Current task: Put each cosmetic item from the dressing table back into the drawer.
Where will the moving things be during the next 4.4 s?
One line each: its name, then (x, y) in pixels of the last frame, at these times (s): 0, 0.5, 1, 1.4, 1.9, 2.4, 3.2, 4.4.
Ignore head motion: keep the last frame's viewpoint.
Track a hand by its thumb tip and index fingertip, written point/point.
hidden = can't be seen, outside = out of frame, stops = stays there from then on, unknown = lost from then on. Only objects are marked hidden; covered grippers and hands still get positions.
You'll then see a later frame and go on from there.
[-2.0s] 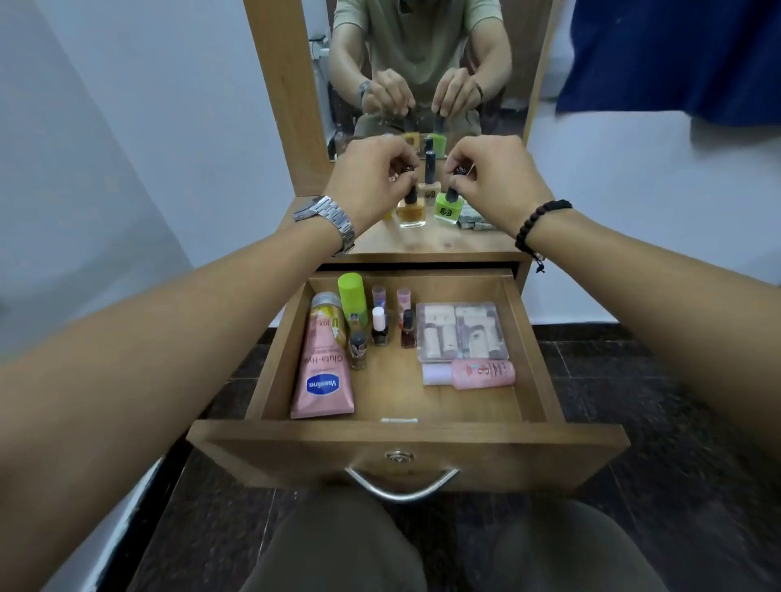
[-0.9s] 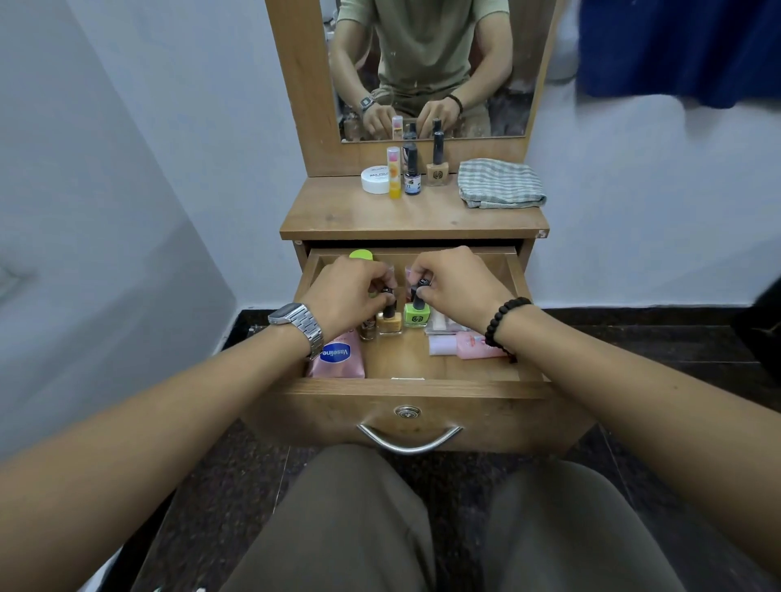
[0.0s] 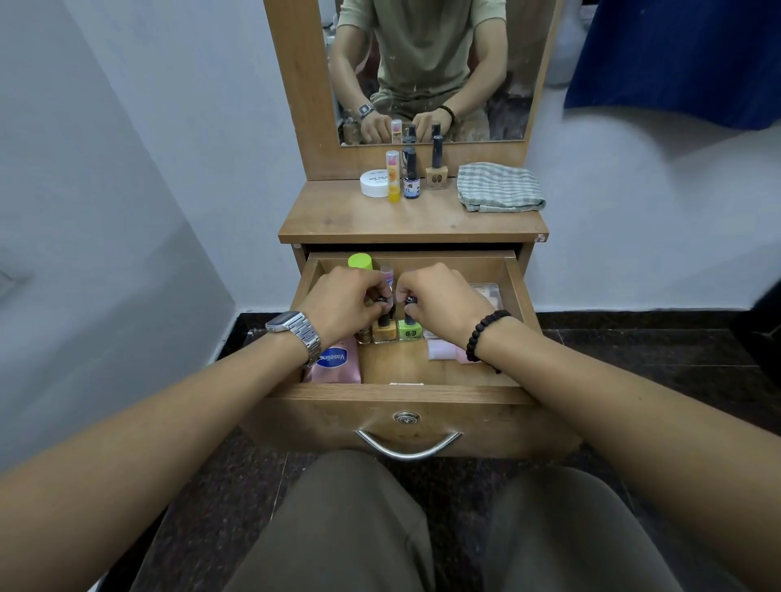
beige nail polish bottle: (437, 170) (437, 170) (437, 170) (435, 170) (462, 164) (407, 313) (368, 344) (371, 347)
dark nail polish bottle with white label: (411, 179) (411, 179) (411, 179) (411, 179) (411, 179) (411, 179) (411, 179) (430, 195)
left hand: (383, 303)/(387, 296) (393, 285)/(380, 286) (375, 211)/(378, 216) (373, 214)/(374, 220) (375, 221)/(373, 226) (366, 255)/(364, 244) (340, 256)/(341, 252) (388, 164)/(390, 154)
right hand: (415, 302)/(403, 304) (410, 287)/(404, 281) (461, 175)/(445, 163) (447, 152)/(428, 141) (474, 141)/(465, 139) (408, 292)/(403, 284) (354, 318)/(354, 307) (447, 181)/(432, 178)

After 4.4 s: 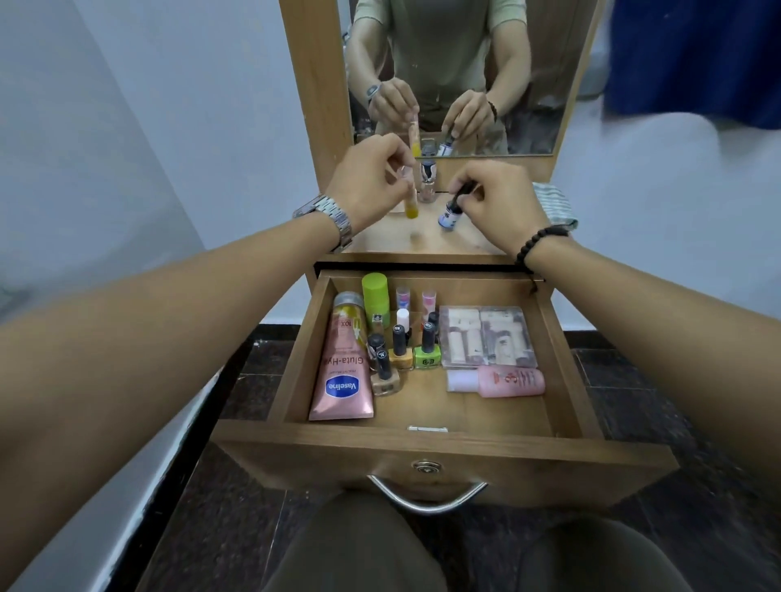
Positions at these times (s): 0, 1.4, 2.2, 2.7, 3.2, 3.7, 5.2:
yellow and pink lip balm tube: (409, 194) (416, 381) (418, 367) stops
dark nail polish bottle with white label: (453, 212) (441, 383) (443, 373) stops
round white cream jar: (393, 197) (393, 197) (393, 197) (401, 194) (395, 205) (403, 297) (415, 419)
small clear bottle with dark cap: (427, 187) (427, 187) (427, 187) (428, 186) (442, 195) (480, 209) (479, 401)
left hand: (408, 179)/(410, 169) (412, 357)/(416, 342) (395, 246)/(391, 223) (423, 207)/(386, 183) (414, 217)/(384, 198) (397, 332)/(414, 263) (369, 379)/(378, 381)
right hand: (471, 197)/(455, 195) (447, 362)/(434, 356) (460, 218)/(438, 188) (438, 186)/(419, 165) (447, 193)/(441, 183) (484, 207)/(475, 198) (494, 390)/(468, 397)

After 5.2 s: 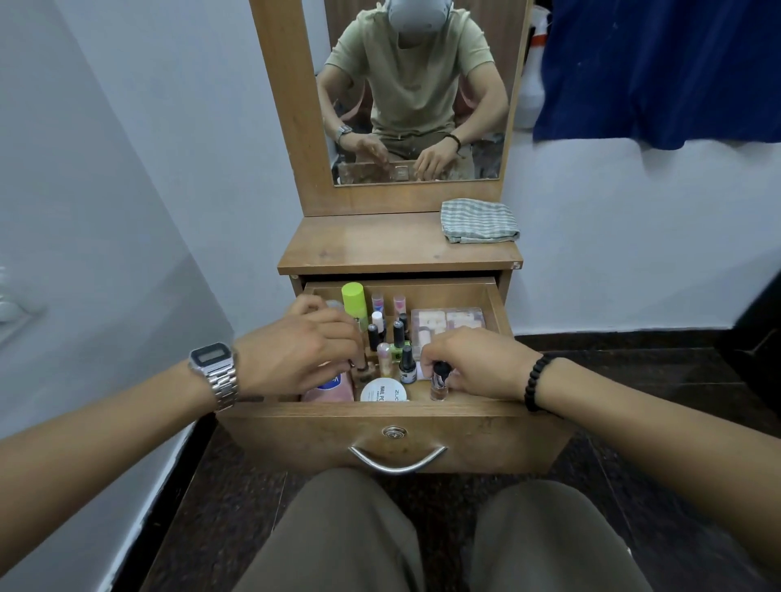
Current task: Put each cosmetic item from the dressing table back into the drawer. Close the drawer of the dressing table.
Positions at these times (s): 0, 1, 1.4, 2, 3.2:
wooden drawer with metal handle: (394, 420) (391, 410) (393, 368) (397, 317) (398, 295)
left hand: (346, 363)/(355, 366) (335, 405)/(335, 337) (345, 362)/(343, 299) (359, 320)/(343, 253) (345, 294)/(346, 262)
right hand: (451, 371)/(430, 377) (418, 433)/(423, 336) (420, 384)/(422, 294) (421, 327)/(424, 253) (440, 296)/(430, 257)

